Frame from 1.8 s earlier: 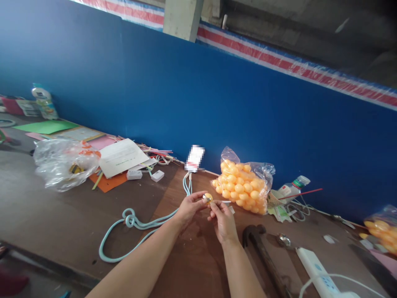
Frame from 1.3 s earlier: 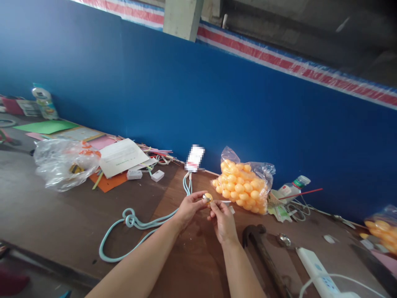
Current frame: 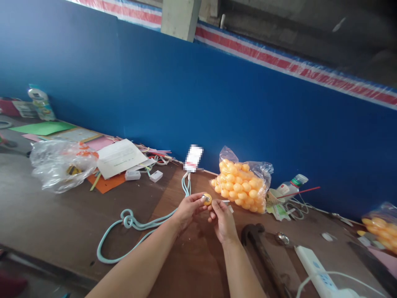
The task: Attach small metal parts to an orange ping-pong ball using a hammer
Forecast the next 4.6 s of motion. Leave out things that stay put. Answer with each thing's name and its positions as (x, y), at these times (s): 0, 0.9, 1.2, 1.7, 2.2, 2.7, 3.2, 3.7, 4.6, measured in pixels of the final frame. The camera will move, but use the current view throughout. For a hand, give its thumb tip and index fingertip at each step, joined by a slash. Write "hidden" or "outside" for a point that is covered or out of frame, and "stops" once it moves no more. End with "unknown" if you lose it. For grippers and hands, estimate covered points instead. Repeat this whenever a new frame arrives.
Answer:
left hand: (206, 200)/(209, 197) (206, 201)/(211, 198) (206, 202)/(210, 198) (208, 203)/(212, 200) (203, 198)/(208, 199) (204, 199)/(209, 202) (204, 200)/(209, 201) (204, 199)/(208, 201) (199, 195)/(202, 197)
right hand: (214, 202)/(213, 205) (211, 202)/(209, 199) (210, 202)/(210, 199) (212, 201)/(210, 202) (214, 202)/(215, 197) (208, 206)/(210, 197) (206, 206)/(210, 194) (213, 203)/(213, 193) (240, 200)/(237, 198)

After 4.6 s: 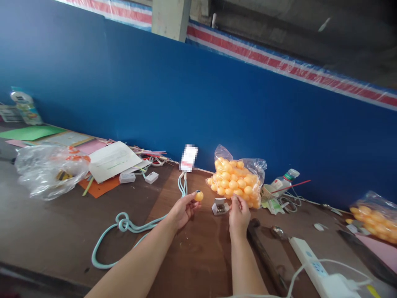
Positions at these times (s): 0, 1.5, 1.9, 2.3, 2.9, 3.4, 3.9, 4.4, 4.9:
small metal pin: hidden hidden hidden hidden (218, 198) (216, 198) (209, 200) (210, 201) (212, 197)
right hand: (235, 196)/(233, 195) (221, 206)/(221, 210) (224, 202)/(222, 204) (224, 198)/(223, 200) (221, 199)/(220, 199) (217, 200)/(215, 199) (212, 202)/(209, 199) (211, 203)/(210, 203) (215, 202)/(213, 196)

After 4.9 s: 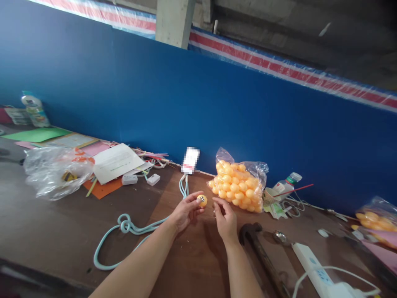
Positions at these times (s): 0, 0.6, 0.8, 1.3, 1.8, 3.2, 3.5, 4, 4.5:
right hand: (216, 205)/(214, 199) (211, 208)/(206, 196) (210, 208)/(205, 196) (210, 208)/(207, 195) (209, 208)/(204, 196) (207, 205)/(206, 205) stops

